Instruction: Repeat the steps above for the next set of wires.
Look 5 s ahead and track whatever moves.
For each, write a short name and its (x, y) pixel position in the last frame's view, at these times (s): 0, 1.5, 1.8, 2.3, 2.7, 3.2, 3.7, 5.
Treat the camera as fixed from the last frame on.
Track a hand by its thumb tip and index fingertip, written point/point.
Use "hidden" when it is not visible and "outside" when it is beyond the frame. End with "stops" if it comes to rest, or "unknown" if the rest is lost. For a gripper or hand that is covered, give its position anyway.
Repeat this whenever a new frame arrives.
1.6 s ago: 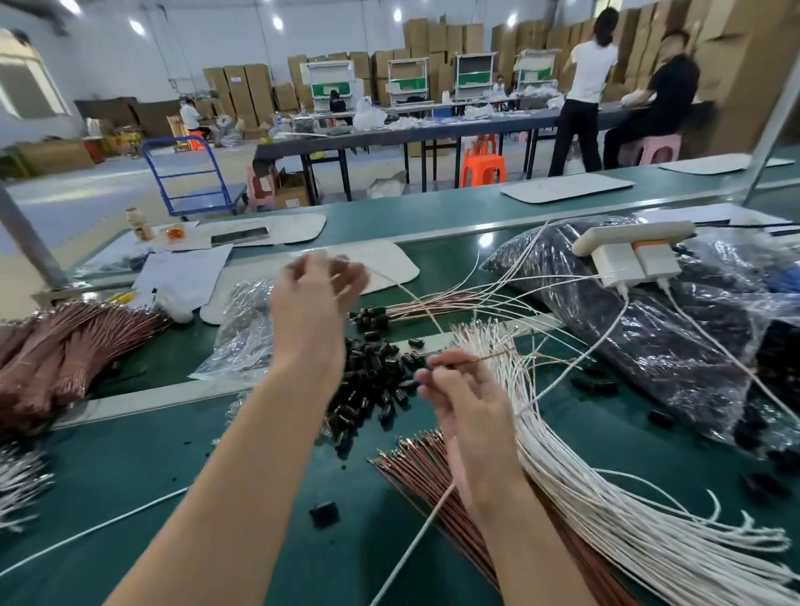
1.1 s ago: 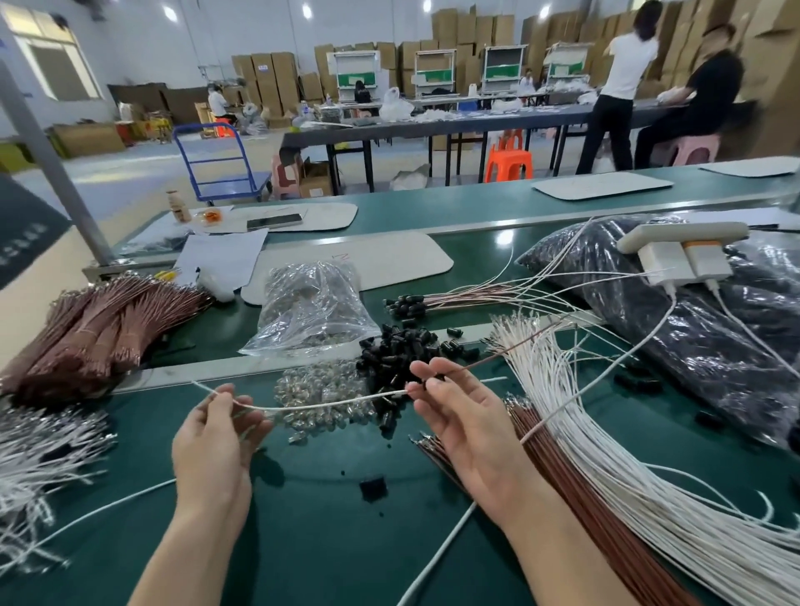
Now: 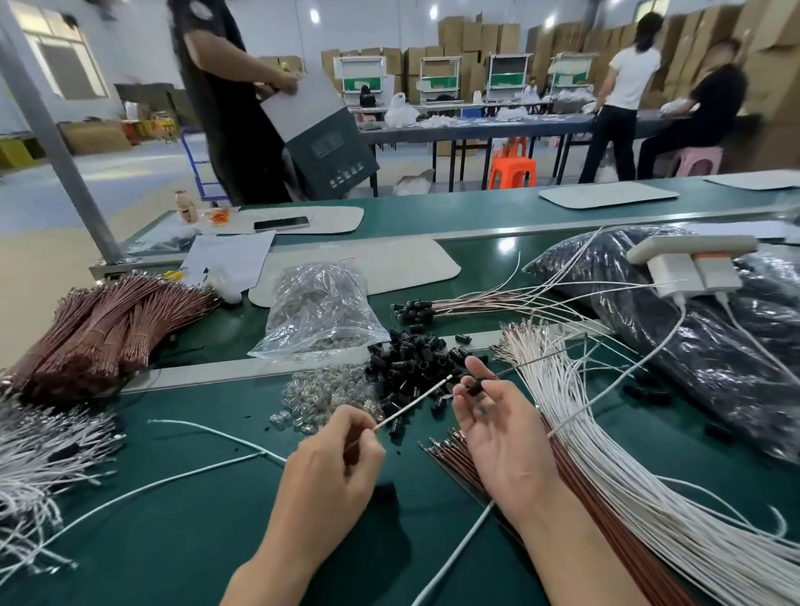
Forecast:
white wire: (285, 460) (287, 462) (289, 461) (369, 429) (395, 405) (478, 366) (491, 367) (493, 395)
brown wire: (519, 366) (483, 365) (471, 373) (475, 372) (481, 370) (484, 367) (483, 369) (474, 375)
black socket sleeve: (475, 387) (443, 383) (413, 402) (419, 401) (453, 380) (447, 381) (439, 387) (398, 416)
left hand: (372, 433)/(375, 444) (373, 433)/(374, 440) (379, 430)/(383, 424) (380, 434)/(385, 426) (364, 429)/(366, 426) (367, 433)/(372, 428) (375, 437)/(379, 432) (364, 417)/(372, 447)
right hand: (476, 382)/(460, 363) (447, 384)/(443, 356) (419, 399)/(408, 382) (427, 400)/(413, 375) (459, 383)/(449, 360) (453, 383)/(445, 359) (443, 389)/(433, 365) (403, 411)/(387, 390)

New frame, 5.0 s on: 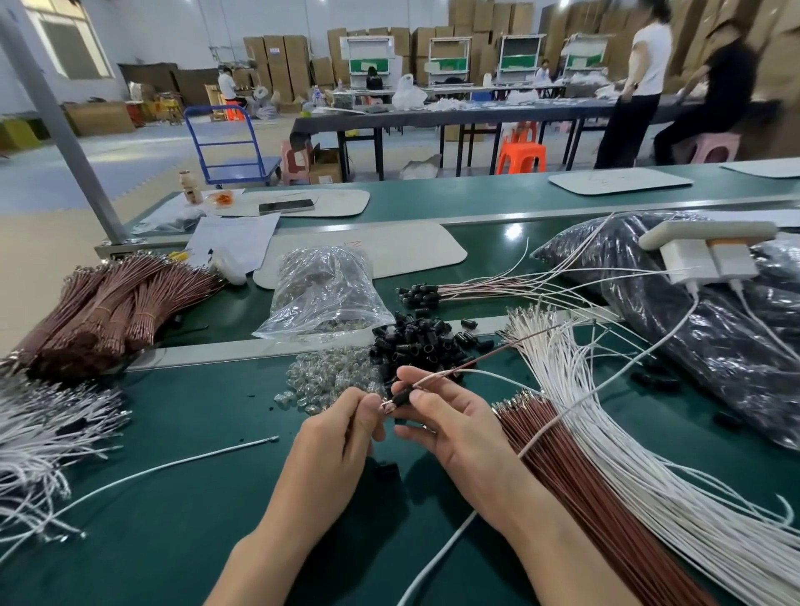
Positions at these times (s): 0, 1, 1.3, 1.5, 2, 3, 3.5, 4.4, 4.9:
white wire: (500, 377) (513, 386) (515, 389) (514, 389) (510, 387) (511, 376) (512, 377) (510, 376) (522, 385)
brown wire: (481, 357) (489, 378) (490, 380) (493, 383) (491, 375) (492, 372) (492, 372) (490, 374) (489, 382)
black socket sleeve: (404, 396) (420, 394) (415, 396) (414, 396) (412, 398) (419, 397) (417, 394) (424, 392) (414, 391)
left hand: (370, 396)/(377, 427) (381, 405)/(386, 404) (390, 413)/(393, 408) (386, 405)/(391, 410) (379, 406)/(383, 426) (379, 402)/(391, 433) (385, 405)/(390, 428) (392, 398)/(401, 411) (380, 398)/(387, 412)
right hand: (409, 392)/(393, 371) (403, 400)/(406, 387) (401, 399)/(401, 386) (397, 408)/(399, 385) (391, 408)/(399, 383) (398, 405)/(404, 390) (395, 404)/(399, 382) (398, 398)/(405, 378) (429, 369)/(418, 358)

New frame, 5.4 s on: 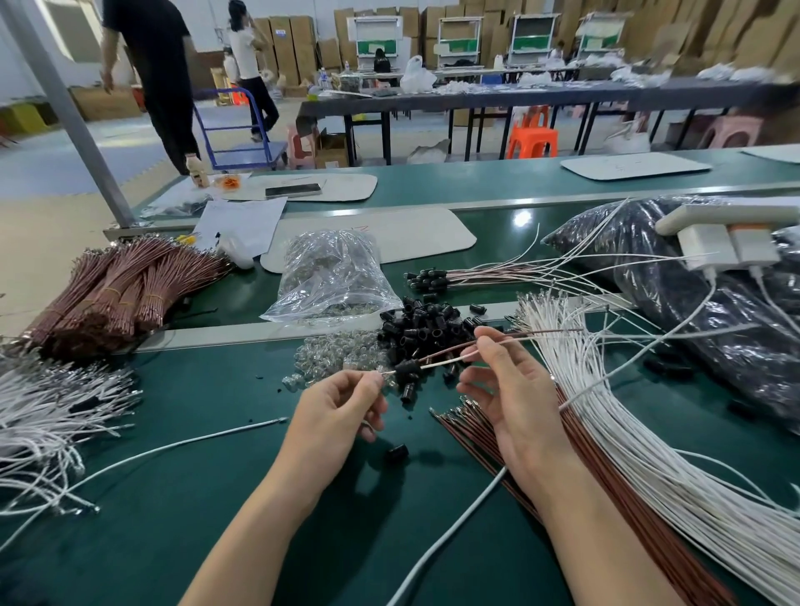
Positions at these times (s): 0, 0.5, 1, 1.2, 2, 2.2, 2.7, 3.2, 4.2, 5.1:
white wire: (550, 335) (524, 352) (523, 346) (521, 344) (512, 332) stops
brown wire: (488, 342) (487, 360) (498, 367) (497, 371) (506, 369) (506, 369) stops
black socket sleeve: (408, 370) (417, 378) (431, 376) (434, 378) (450, 371) stops
small clear bulb: hidden hidden hidden hidden hidden hidden (386, 377) (411, 380) stops
left hand: (376, 375)/(383, 395) (385, 381)/(394, 398) (396, 383)/(403, 396) (398, 387)/(405, 397) (362, 397)/(358, 387) (357, 394)/(357, 381) (369, 368)/(383, 369) (396, 383)/(408, 367) (398, 384)/(406, 367) (412, 398)/(411, 369)
right hand: (477, 341)/(470, 331) (414, 377)/(402, 370) (409, 387)/(411, 369) (410, 385)/(414, 372) (420, 377)/(428, 359) (420, 376)/(429, 358) (425, 378)/(427, 357) (428, 375)/(429, 357) (423, 378)/(433, 366) (417, 379)/(430, 369)

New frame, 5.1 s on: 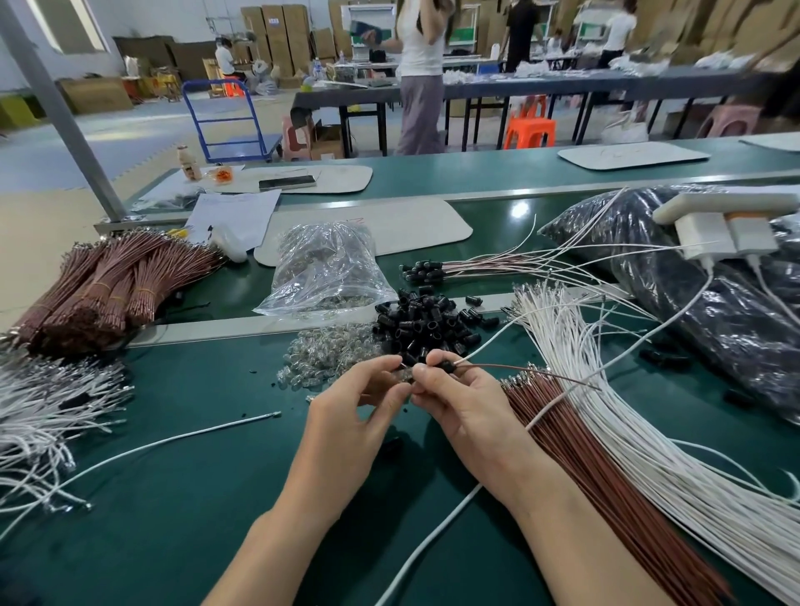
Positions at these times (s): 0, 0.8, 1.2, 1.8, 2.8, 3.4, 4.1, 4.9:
white wire: (512, 321) (516, 326) (516, 330) (517, 327) (517, 325) (513, 327) (512, 332) (507, 340)
brown wire: (504, 366) (501, 361) (501, 359) (500, 360) (496, 353) (489, 355) (487, 358) (486, 363)
black socket sleeve: (445, 367) (439, 373) (438, 373) (440, 373) (423, 359) (410, 370) (402, 370) (367, 380)
small clear bulb: (405, 374) (406, 382) (407, 383) (405, 380) (394, 368) (390, 378) (384, 374) hidden
left hand: (406, 390)/(405, 361) (408, 398)/(403, 376) (406, 395)/(407, 384) (408, 396)/(406, 383) (395, 379)/(391, 374) (398, 387)/(401, 375) (392, 383)/(394, 367) (387, 373)/(368, 408)
right hand: (411, 371)/(425, 361) (412, 375)/(420, 362) (409, 377)/(416, 364) (410, 379)/(415, 365) (432, 356)/(415, 339) (419, 362)/(403, 353) (426, 351)/(399, 354) (407, 367)/(394, 362)

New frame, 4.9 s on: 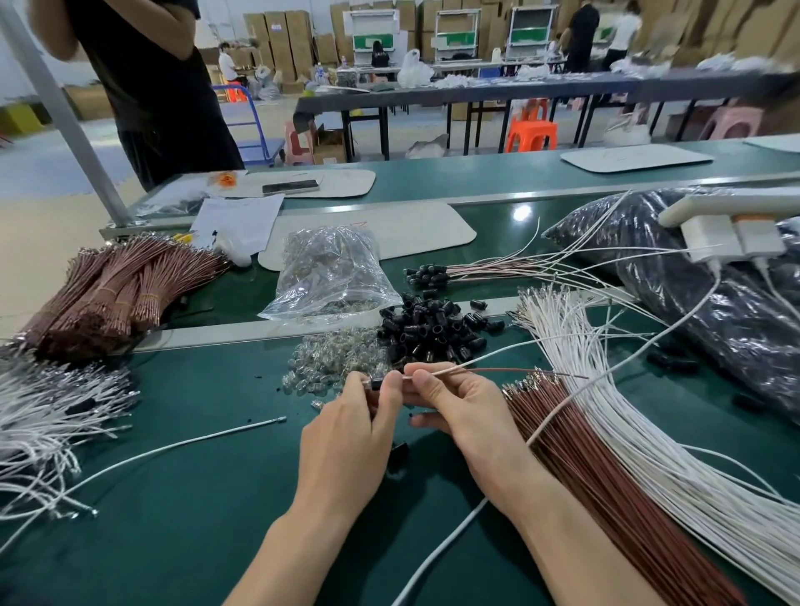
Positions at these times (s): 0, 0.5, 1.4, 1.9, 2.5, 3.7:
white wire: (515, 345) (516, 344) (506, 347) (508, 346) (508, 347) (578, 175)
brown wire: (494, 369) (491, 363) (485, 369) (483, 367) (483, 368) (533, 193)
black socket sleeve: (374, 386) (374, 391) (363, 392) (363, 390) (363, 387) (419, 253)
left hand: (394, 378)/(374, 414) (390, 382)/(379, 415) (376, 369)/(369, 422) (362, 375)/(367, 414) (380, 369)/(369, 415) (428, 259)/(424, 251)
right hand: (413, 373)/(400, 368) (422, 371)/(405, 374) (405, 382)/(393, 383) (405, 384)/(393, 390) (412, 373)/(396, 376) (584, 167)/(572, 164)

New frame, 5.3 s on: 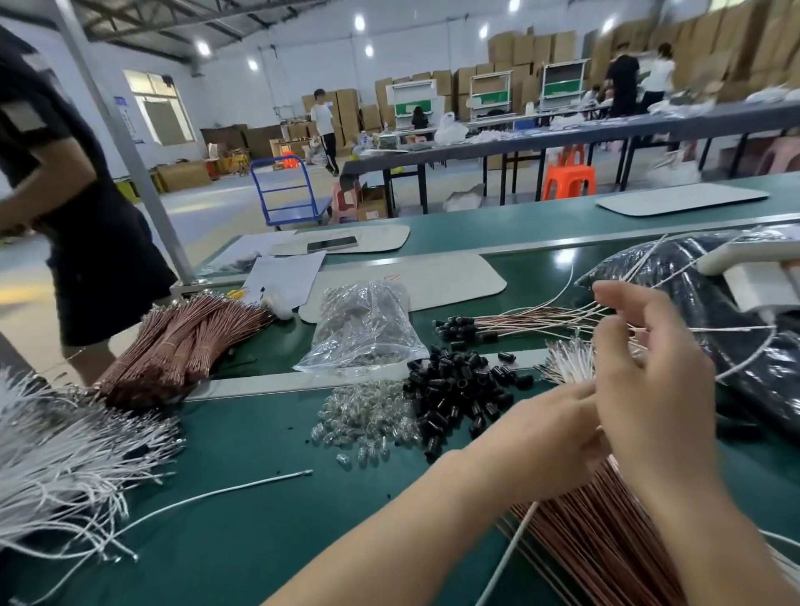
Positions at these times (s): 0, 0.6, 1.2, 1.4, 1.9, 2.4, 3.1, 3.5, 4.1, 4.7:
white wire: hidden (606, 342) (457, 236) (454, 251) (397, 284) (334, 347) (380, 479) (391, 494) (375, 447) (384, 446)

